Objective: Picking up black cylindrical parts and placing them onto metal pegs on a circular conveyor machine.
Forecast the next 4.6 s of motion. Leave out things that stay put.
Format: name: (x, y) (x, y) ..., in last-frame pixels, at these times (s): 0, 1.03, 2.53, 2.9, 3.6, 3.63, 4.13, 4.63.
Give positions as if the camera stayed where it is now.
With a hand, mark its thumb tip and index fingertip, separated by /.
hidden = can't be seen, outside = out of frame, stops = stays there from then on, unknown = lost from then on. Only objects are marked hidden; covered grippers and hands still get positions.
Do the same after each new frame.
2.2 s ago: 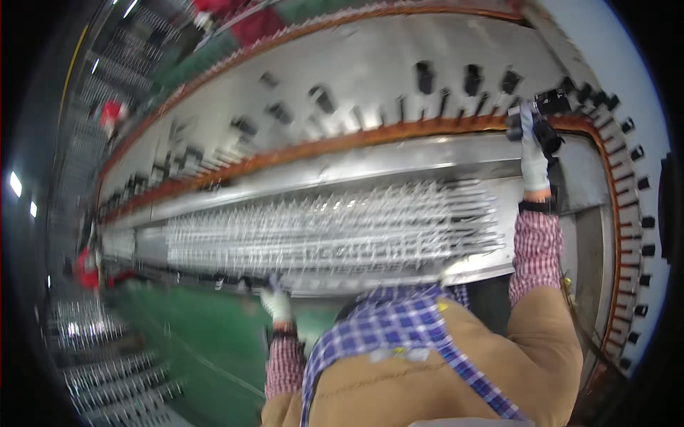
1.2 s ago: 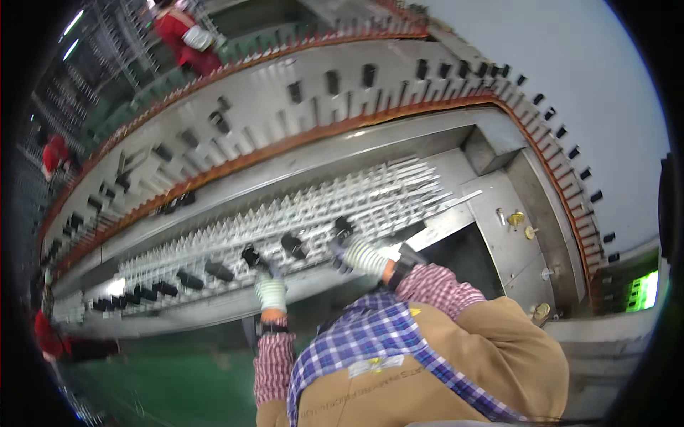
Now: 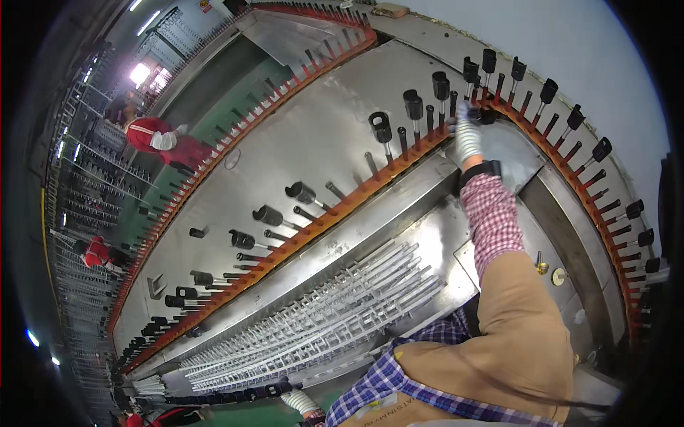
long metal peg rack: (299, 386) (278, 363) (274, 379) (279, 369) (225, 359) (225, 360) (205, 405) (193, 411)
black cylindrical part: (252, 379) (241, 357) (231, 371) (230, 360) (191, 341) (188, 343) (185, 400) hidden
black cylindrical part: (278, 389) (272, 354) (254, 373) (258, 362) (208, 344) (204, 346) (190, 398) hidden
black cylindrical part: (483, 115) (302, 352) (283, 375) (291, 364) (230, 350) (227, 353) (197, 397) hidden
black cylindrical part: (470, 73) (303, 378) (318, 382) (329, 375) (242, 369) (238, 374) (194, 411) hidden
black cylindrical part: hidden hidden (530, 163) (413, 393) (398, 408) (406, 409) hidden hidden
left hand: (282, 383)/(278, 381) (275, 360)/(272, 353) (272, 370)/(266, 362) (270, 363)/(266, 356) (204, 348)/(211, 343) (200, 347)/(205, 344) (193, 402)/(193, 397) outside/(211, 421)
right hand: (457, 104)/(453, 111) (315, 368)/(310, 356) (513, 182)/(516, 184) (384, 400)/(391, 394) (377, 401)/(381, 395) (384, 400)/(386, 394) outside outside

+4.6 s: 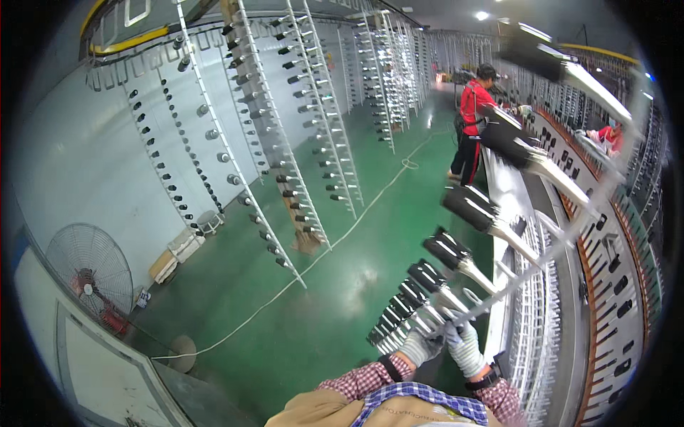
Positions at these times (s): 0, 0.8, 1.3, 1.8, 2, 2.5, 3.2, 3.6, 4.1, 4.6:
long metal peg rack: (476, 311) (245, 138) (219, 138) (227, 129) (227, 129) hidden hidden hidden hidden hidden
long metal peg rack: hidden hidden hidden hidden hidden (542, 295) (539, 309) (529, 317) (520, 326) (527, 284)
left hand: (422, 317)/(438, 317) (283, 307)/(296, 306) (302, 295)/(313, 300) (383, 283)/(386, 286) (455, 244)/(455, 251) (533, 226)/(535, 225) (543, 218)/(540, 218) (521, 192)/(518, 184) (514, 199)/(510, 198) (522, 210)/(519, 209)
right hand: (456, 321)/(448, 313) (226, 114)/(235, 119) (218, 139)/(223, 128) (473, 283)/(473, 285) (516, 284)/(513, 287) (520, 305)/(516, 309) (536, 329)/(531, 334) (537, 330)/(539, 319) (519, 362)/(522, 347) (507, 393)/(505, 394)

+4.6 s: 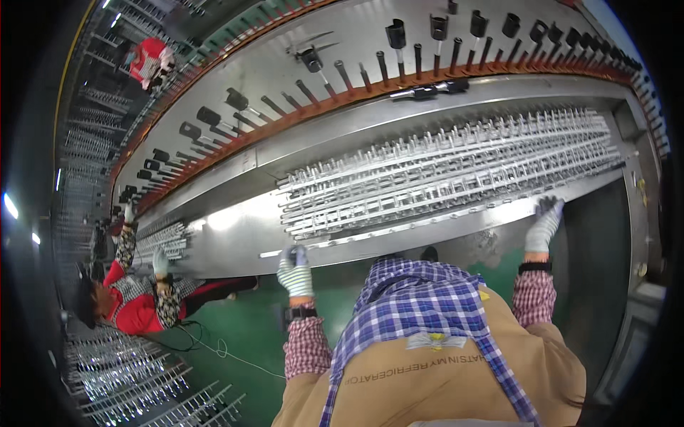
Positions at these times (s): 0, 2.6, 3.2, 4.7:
long metal peg rack: (438, 219) (443, 222) (453, 228) (480, 224)
black cylindrical part: hidden (314, 239) (309, 236) (331, 248)
black cylindrical part: hidden (321, 260) (347, 228) (364, 248)
black cylindrical part: hidden (444, 191) (407, 211) (374, 248)
left hand: (306, 248)/(302, 249) (327, 250)/(325, 247) (369, 229)/(364, 229) (379, 244)/(363, 245)
right hand: (564, 194)/(553, 188) (416, 214)/(416, 219) (392, 234)/(398, 228) (576, 48)/(569, 53)

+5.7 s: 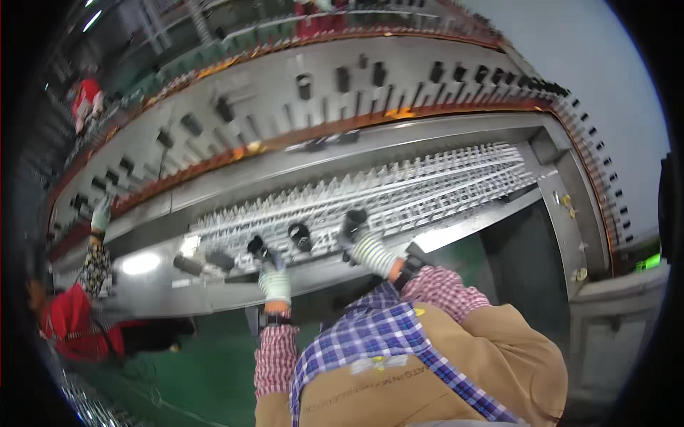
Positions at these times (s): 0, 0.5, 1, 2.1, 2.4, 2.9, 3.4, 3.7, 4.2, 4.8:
long metal peg rack: (358, 254) (360, 267) (379, 255) (377, 242) (379, 236) (383, 234) (365, 250) (382, 254) (406, 246) (400, 224)
black cylindrical part: (188, 265) (176, 289) (202, 256) (197, 260) (195, 258) (192, 262) (202, 256) (208, 249) (219, 235) (237, 215)
black cylindrical part: (220, 260) (202, 285) (222, 259) (221, 259) (221, 256) (218, 258) (221, 256) (227, 249) (238, 237) (254, 219)
black cylindrical part: (259, 249) (231, 279) (242, 261) (250, 256) (251, 250) (245, 251) (241, 255) (246, 249) (256, 237) (271, 221)
black cylindrical part: (300, 237) (259, 270) (265, 262) (280, 249) (282, 242) (274, 242) (261, 252) (266, 246) (275, 236) (288, 221)
black cylindrical part: (354, 224) (296, 261) (292, 262) (318, 242) (322, 232) (309, 232) (285, 250) (290, 245) (298, 236) (310, 223)
black cylindrical part: hidden hidden (489, 90) (371, 215) (368, 221) (346, 223) (311, 246) (323, 246) (329, 236) (337, 222)
black cylindrical part: hidden hidden hidden (384, 243) (378, 247) (391, 211) (342, 241) (344, 246) (357, 245) (366, 219)
black cylindrical part: hidden hidden hidden hidden hidden hidden (474, 84) (478, 78) (520, 105) (434, 176)
black cylindrical part: hidden hidden hidden hidden hidden hidden hidden hidden (519, 94) (451, 201)
left hand: (282, 253)/(273, 260) (260, 272)/(251, 274) (306, 270)/(289, 271) (341, 236)/(335, 248) (341, 234)/(333, 243) (332, 235)/(323, 241) (315, 247)/(298, 254) (345, 255)/(331, 254) (369, 237)/(358, 236) (389, 218)/(375, 224)
right hand: (338, 239)/(342, 251) (415, 145)/(417, 143) (480, 82)/(474, 84) (385, 228)/(375, 223) (376, 238)/(370, 225) (391, 229)/(394, 225) (483, 117)/(483, 117) (471, 88)/(470, 92) (513, 103)/(513, 105) (440, 193)/(429, 198)

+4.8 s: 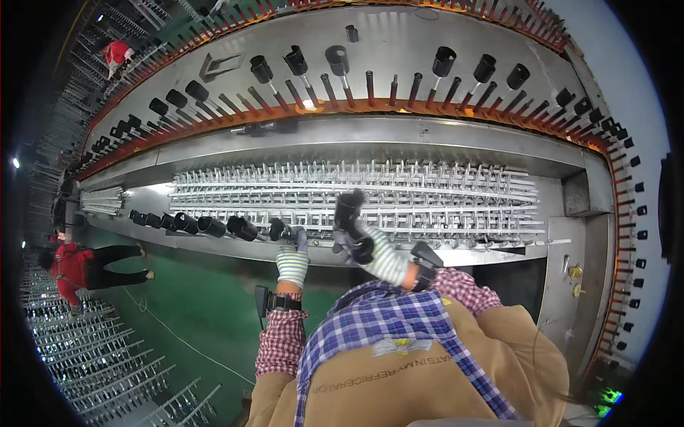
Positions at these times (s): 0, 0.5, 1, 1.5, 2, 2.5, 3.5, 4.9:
long metal peg rack: (321, 243) (324, 230) (316, 228) (329, 248) (351, 252) (368, 225) (365, 215) (400, 233)
black cylindrical part: (138, 218) (136, 204) hidden hidden hidden hidden hidden hidden
black cylindrical part: (153, 221) (151, 206) hidden hidden hidden hidden hidden hidden
black cylindrical part: (169, 222) (168, 207) hidden hidden hidden hidden hidden hidden
black cylindrical part: (187, 223) (188, 205) hidden hidden hidden hidden hidden hidden
black cylindrical part: (211, 226) (214, 208) hidden hidden hidden hidden hidden hidden
black cylindrical part: (242, 228) (247, 209) (204, 209) hidden hidden hidden hidden hidden
black cylindrical part: (279, 230) (286, 209) (228, 210) hidden hidden hidden hidden hidden
black cylindrical part: (348, 208) (335, 214) (296, 214) (279, 227) (298, 217) (319, 205) (318, 200) hidden
black cylindrical part: (361, 249) (391, 233) (337, 215) (314, 231) (327, 237) (355, 208) (353, 197) hidden
black cylindrical part: hidden hidden hidden (556, 98) (577, 137) (479, 189) (384, 199) hidden
black cylindrical part: hidden hidden hidden hidden (585, 127) (494, 216) (437, 205) (403, 221)
left hand: (304, 236)/(294, 235) (304, 222)/(290, 219) (287, 226)/(277, 216) (306, 242)/(289, 240) (337, 237)/(327, 232) (373, 215)/(367, 213) (377, 216)/(359, 202) (400, 237)/(391, 220)
right hand: (363, 229)/(349, 229) (361, 248)/(361, 232) (438, 216)/(427, 203) (545, 99)/(545, 103) (577, 132)/(578, 135) (486, 206)/(474, 208) (429, 225)/(430, 221) (603, 166)/(605, 168)

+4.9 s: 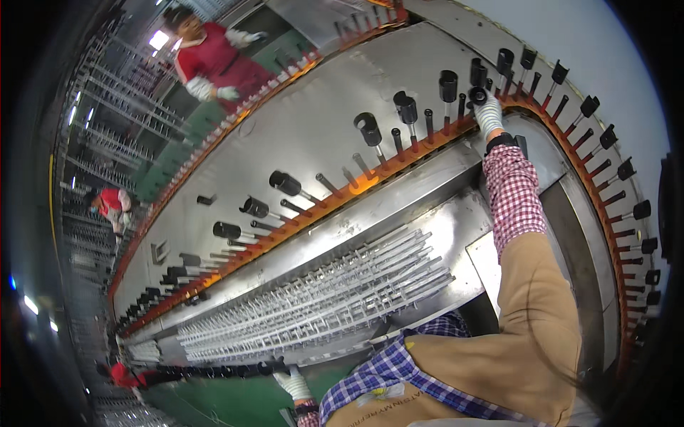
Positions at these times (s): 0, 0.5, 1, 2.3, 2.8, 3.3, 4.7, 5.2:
long metal peg rack: (289, 368) (277, 346) (278, 332) (238, 366) outside hidden hidden hidden
black cylindrical part: (269, 367) (245, 338) (249, 324) hidden hidden hidden hidden hidden
black cylindrical part: (478, 96) (318, 294) (296, 315) hidden hidden hidden hidden hidden
black cylindrical part: (478, 73) (339, 328) (334, 349) hidden hidden hidden hidden hidden
left hand: (288, 372)/(274, 364) (268, 338)/(278, 339) (269, 336)/(272, 332) (205, 389)/(200, 376) outside unknown
right hand: (466, 91)/(471, 87) (338, 311)/(322, 309) (313, 329)/(313, 326) (221, 311)/(208, 298) outside unknown

